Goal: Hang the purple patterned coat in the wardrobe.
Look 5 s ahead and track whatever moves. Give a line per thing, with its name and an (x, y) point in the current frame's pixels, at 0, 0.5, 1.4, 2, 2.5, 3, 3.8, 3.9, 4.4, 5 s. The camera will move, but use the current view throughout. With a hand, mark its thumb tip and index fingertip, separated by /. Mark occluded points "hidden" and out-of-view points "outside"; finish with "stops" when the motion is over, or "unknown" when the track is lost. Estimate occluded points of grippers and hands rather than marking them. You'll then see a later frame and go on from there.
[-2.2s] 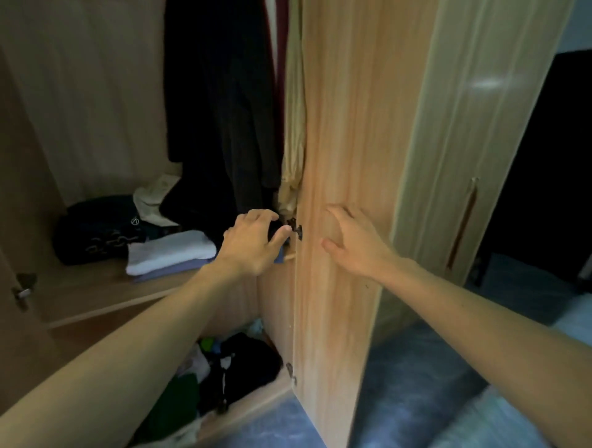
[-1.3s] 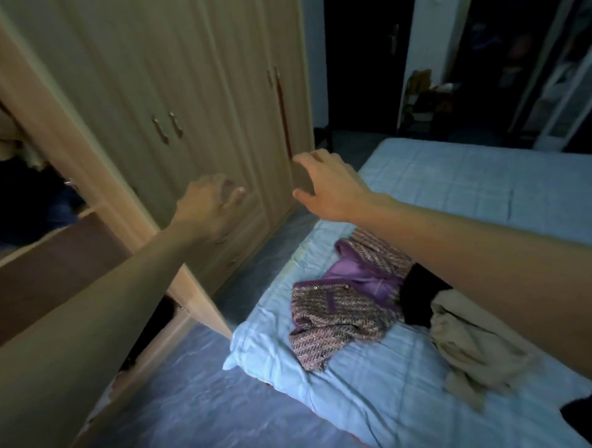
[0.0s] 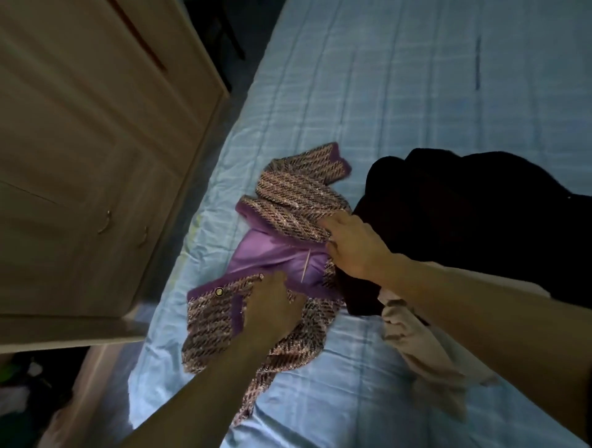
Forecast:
purple patterned coat with hanger: (278, 263) (273, 264) (276, 261) (277, 260) (278, 255) (270, 270) (239, 288) (235, 290) (130, 344) hidden
left hand: (302, 292)/(287, 284) (315, 302)/(293, 284) unknown
right hand: (331, 243)/(320, 219) (316, 231)/(299, 224) unknown

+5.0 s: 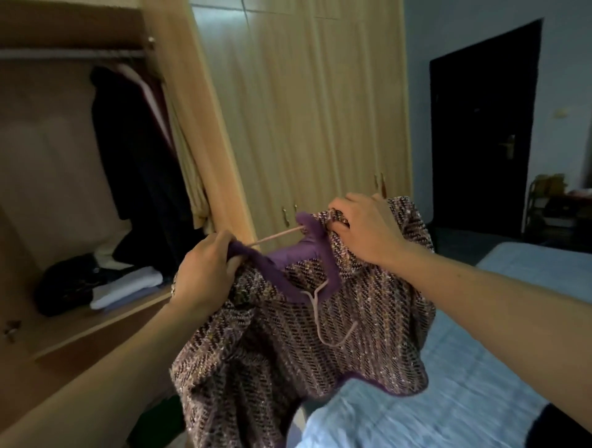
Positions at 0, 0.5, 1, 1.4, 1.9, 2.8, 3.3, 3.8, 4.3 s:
purple patterned coat with hanger: (305, 333) (182, 363) (164, 314) (144, 300) (79, 313) (87, 286) (104, 268) (80, 250) (82, 253)
left hand: (241, 253)/(236, 249) (123, 279)/(119, 255) (99, 239)/(112, 224) (75, 235)/(86, 221) (12, 253)/(18, 237) (23, 260)/(29, 239) (37, 249)/(43, 239) (30, 224)/(23, 220) (28, 229)/(34, 236)
right hand: (329, 222)/(329, 209) (224, 232)/(224, 219) (202, 221)/(205, 213) (192, 252)/(175, 206) (115, 230)/(115, 220) (101, 222)/(111, 229) (119, 221)/(125, 222) (106, 199)/(108, 197) (104, 204)/(103, 205)

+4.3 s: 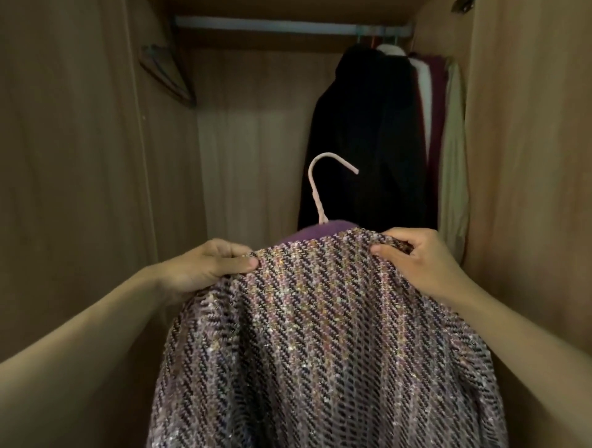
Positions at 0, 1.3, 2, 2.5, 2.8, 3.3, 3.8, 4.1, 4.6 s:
purple patterned coat with hanger: (324, 342) (331, 345) (340, 341) (336, 352) (329, 360) (315, 357) (290, 356) (293, 361) (287, 357)
left hand: (258, 265)/(262, 281) (245, 256)/(242, 261) (287, 237)/(271, 237) (301, 248)/(281, 259) (292, 256)/(285, 260) (254, 249)/(250, 254) (237, 256)/(232, 267) (242, 258)/(235, 273) (240, 252)/(235, 263)
right hand: (373, 247)/(367, 246) (397, 243)/(391, 239) (399, 232)/(402, 243) (386, 248)/(381, 248) (379, 265)/(380, 269) (409, 281)/(410, 267) (415, 270)/(410, 272) (384, 257)/(378, 251) (382, 263)/(382, 271)

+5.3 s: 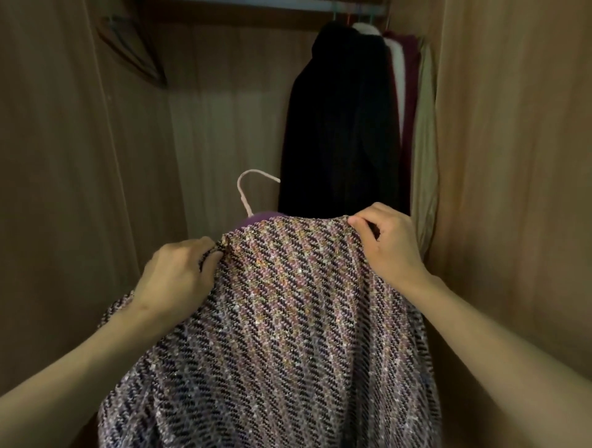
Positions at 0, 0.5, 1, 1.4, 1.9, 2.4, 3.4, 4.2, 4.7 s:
purple patterned coat with hanger: (276, 337) (276, 343) (281, 349) (281, 331) (274, 323) (292, 340) (334, 328) (310, 335) (282, 319)
left hand: (219, 250)/(214, 260) (231, 247)/(222, 259) (252, 247)/(244, 258) (231, 238)/(228, 243) (227, 236)/(227, 236) (241, 266)/(238, 286) (319, 226)/(335, 211) (264, 219)/(257, 228) (213, 203)/(206, 215)
right hand: (351, 217)/(348, 223) (376, 235)/(373, 242) (319, 265)/(315, 268) (325, 232)/(322, 224) (326, 227)/(331, 225) (320, 237)/(314, 230) (325, 233)/(319, 223) (374, 240)/(364, 259) (375, 247)/(371, 229)

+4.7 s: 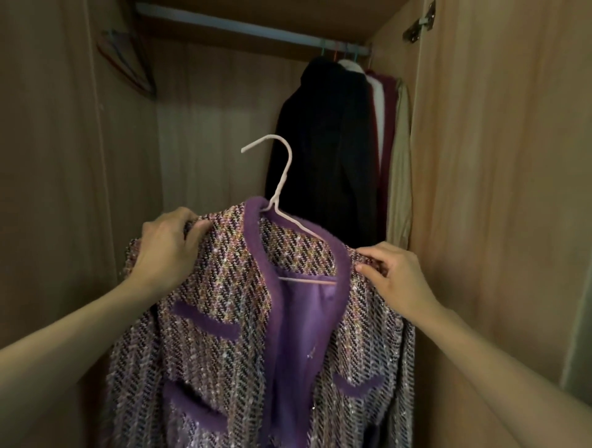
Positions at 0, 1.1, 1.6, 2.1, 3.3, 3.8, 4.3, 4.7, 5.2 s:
purple patterned coat with hanger: (268, 333) (262, 332) (278, 252) (275, 188) (304, 113) (316, 117) (304, 165) stops
left hand: (207, 219)/(199, 230) (197, 247)/(191, 255) (249, 196)/(243, 176) (243, 133)/(245, 124) (291, 77)/(293, 72) (305, 74)/(308, 69) (310, 104)/(304, 89) (311, 139)/(303, 122) (333, 145)/(325, 130)
right hand: (357, 266)/(354, 249) (288, 234)/(284, 227) (304, 179)/(306, 174) (298, 134)/(294, 126) (318, 64)/(318, 67) (327, 59)/(327, 63) (316, 96)/(325, 74) (316, 140)/(323, 113) (340, 143)/(346, 117)

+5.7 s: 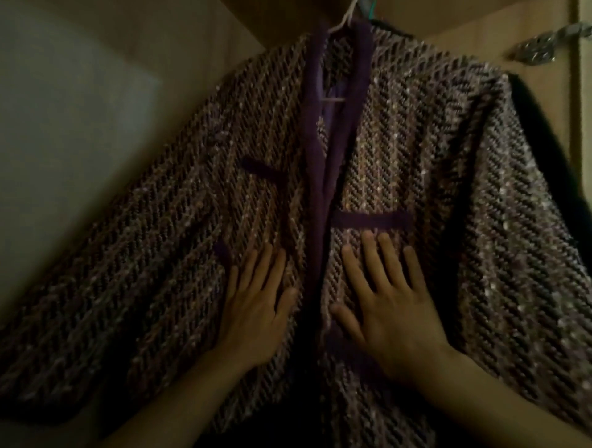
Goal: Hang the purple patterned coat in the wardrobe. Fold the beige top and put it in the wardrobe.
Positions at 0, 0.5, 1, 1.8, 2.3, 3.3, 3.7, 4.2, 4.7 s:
left hand: (289, 284)/(280, 246) (282, 324)/(271, 284) (269, 361)/(249, 289) unknown
right hand: (337, 300)/(352, 249) (355, 319)/(357, 276) (335, 361)/(355, 268) unknown

